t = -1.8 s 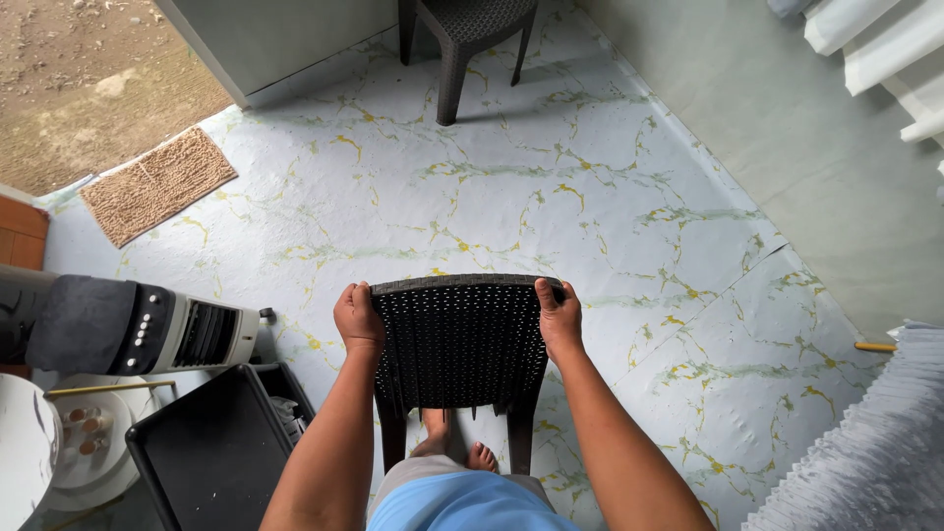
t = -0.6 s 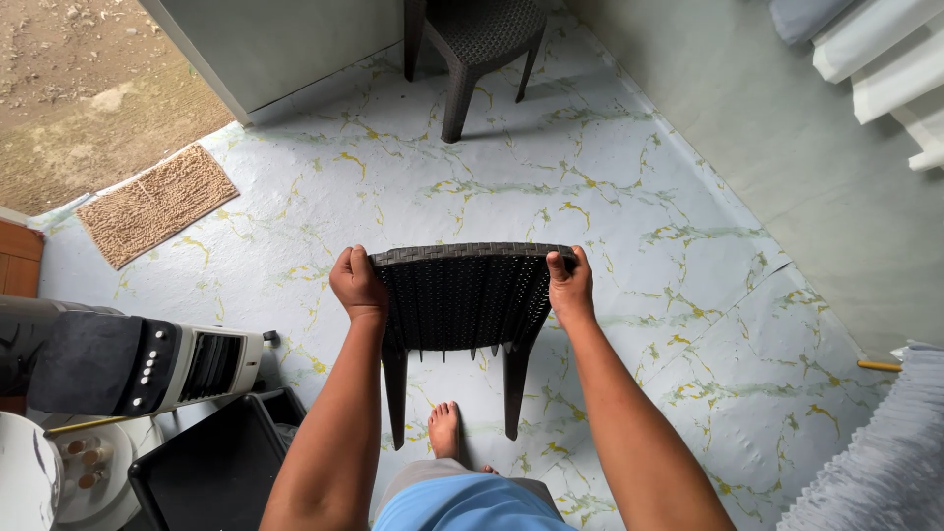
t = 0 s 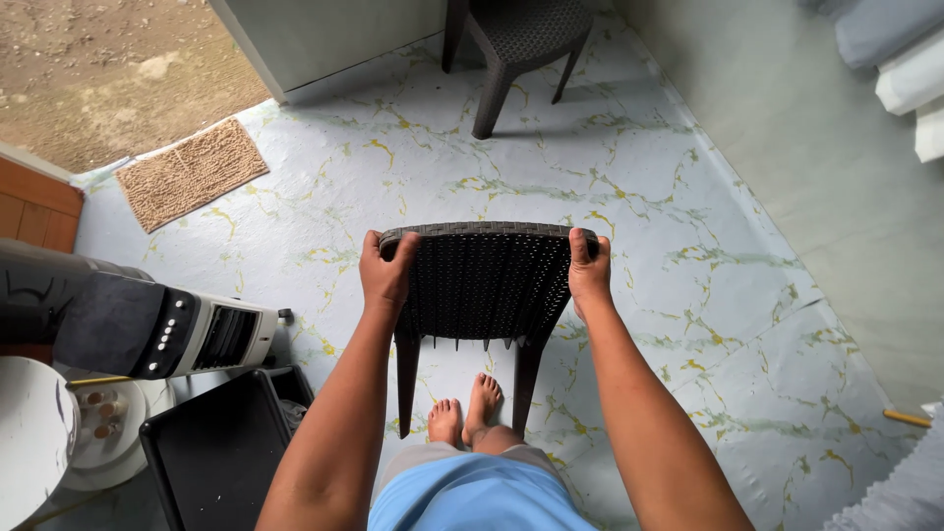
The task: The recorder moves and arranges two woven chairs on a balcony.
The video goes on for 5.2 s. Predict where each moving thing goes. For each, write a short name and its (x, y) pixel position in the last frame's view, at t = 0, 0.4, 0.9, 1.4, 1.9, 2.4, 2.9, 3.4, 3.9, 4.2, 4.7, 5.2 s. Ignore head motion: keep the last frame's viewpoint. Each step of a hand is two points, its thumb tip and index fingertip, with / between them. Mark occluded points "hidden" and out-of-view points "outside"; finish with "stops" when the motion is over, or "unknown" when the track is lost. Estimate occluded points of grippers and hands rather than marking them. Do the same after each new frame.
dark woven plastic chair: (481, 291) (484, 280) (474, 291) (441, 261) (467, 262) (500, 243) (545, 242) (560, 231) (537, 182) (482, 164) (451, 145) (449, 111)
left hand: (404, 231)/(393, 249) (428, 233)/(404, 245) (423, 259)/(399, 276) (456, 296)/(429, 301) (549, 312)/(496, 265) (562, 282)/(526, 243) (520, 227)/(487, 191) (534, 216)/(499, 190) (520, 187)/(492, 164) (466, 158)/(427, 153) (419, 104)/(388, 102) (402, 71)/(372, 67)
right hand: (575, 229)/(579, 249) (541, 200)/(579, 238) (521, 201)/(558, 211) (503, 201)/(551, 184) (493, 201)/(502, 163) (511, 237)/(475, 202) (571, 235)/(532, 210) (571, 225)/(610, 213) (553, 184)/(593, 165) (497, 145)/(530, 118) (491, 84)/(515, 59) (470, 46)/(489, 19)

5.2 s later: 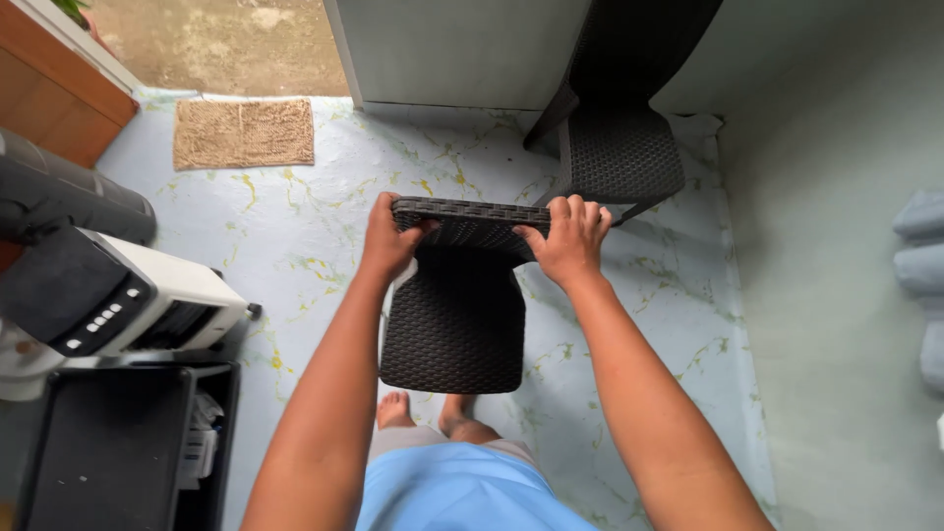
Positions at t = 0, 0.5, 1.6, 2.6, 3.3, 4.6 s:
dark woven plastic chair: (460, 283) (459, 265) (433, 146) (448, 125) (449, 105) (439, 46)
left hand: (432, 221)/(405, 202) (423, 200)/(395, 185) (406, 85)/(376, 70) (412, 66)/(384, 54) (412, 54)/(383, 42) outside
right hand: (516, 229)/(551, 210) (502, 201)/(532, 185) (478, 85)/(506, 68) (483, 62)/(511, 45) (481, 46)/(508, 31) outside

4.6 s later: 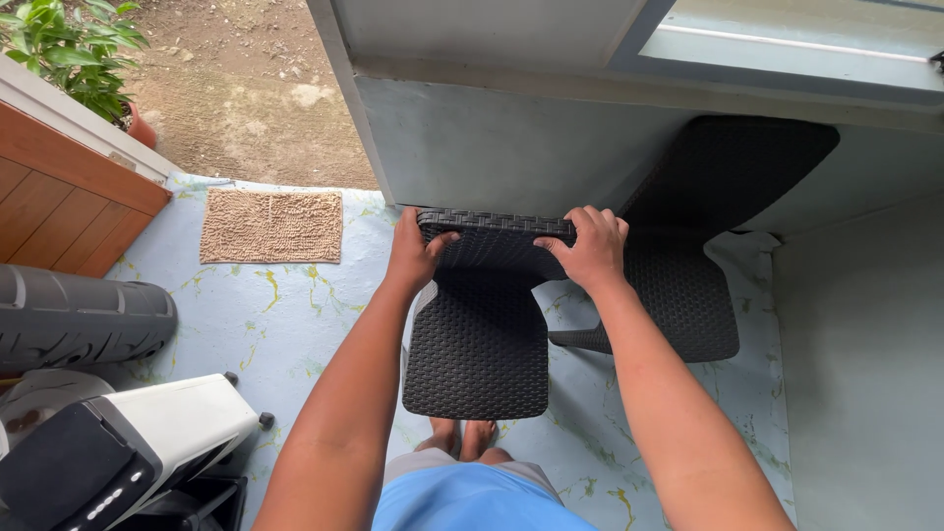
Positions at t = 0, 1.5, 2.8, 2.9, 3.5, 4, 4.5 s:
dark woven plastic chair: (479, 307) (477, 271) (485, 252) (485, 250) (488, 238) (490, 229) (490, 227)
left hand: (458, 234)/(430, 210) (450, 161)/(421, 151) (467, 133)/(441, 125) (467, 130)/(441, 123) (468, 117)/(438, 110) stops
right hand: (534, 244)/(566, 227) (516, 164)/(541, 148) (543, 146)/(567, 118) (542, 144)/(571, 116) (546, 131)/(570, 100) (544, 129)/(571, 90) (548, 129)/(571, 92)

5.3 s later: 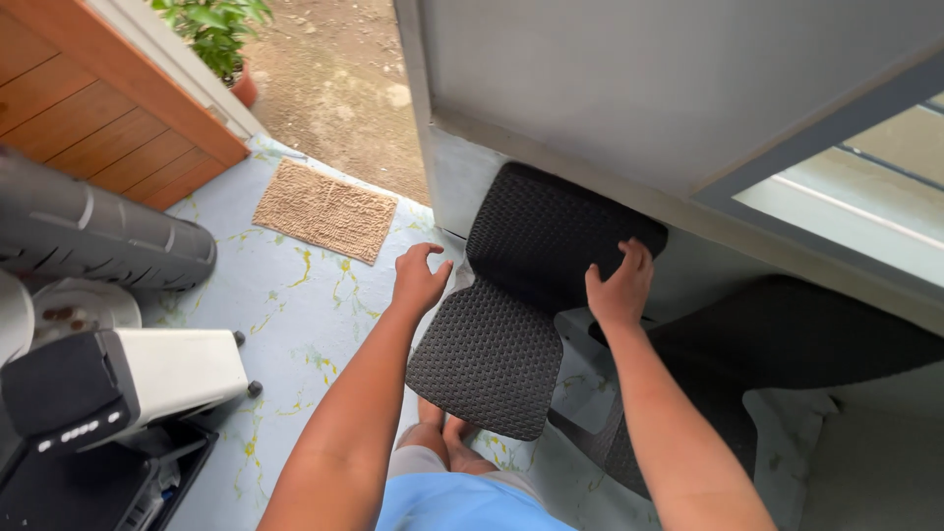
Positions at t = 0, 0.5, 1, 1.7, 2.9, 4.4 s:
left hand: (450, 264)/(440, 249) (338, 367)/(330, 360) outside/(235, 529) outside outside outside
right hand: (594, 267)/(624, 243) (479, 329)/(491, 309) (376, 439)/(382, 415) outside outside outside

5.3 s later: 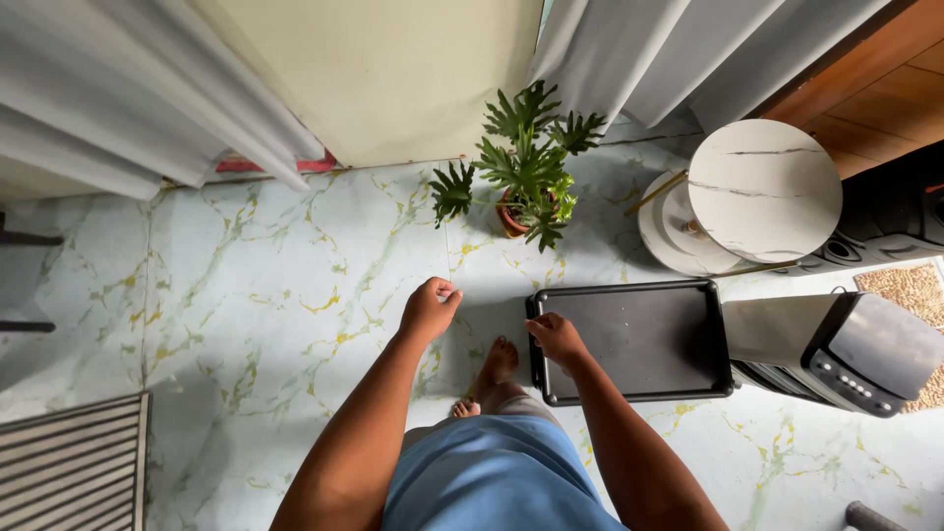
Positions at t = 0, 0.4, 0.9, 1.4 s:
left hand: (460, 293)/(449, 289) (474, 248)/(464, 244) (484, 213)/(476, 207) (470, 219)/(468, 214)
right hand: (527, 323)/(532, 325) (538, 279)/(543, 285) (536, 259)/(540, 272) (487, 243)/(487, 261)

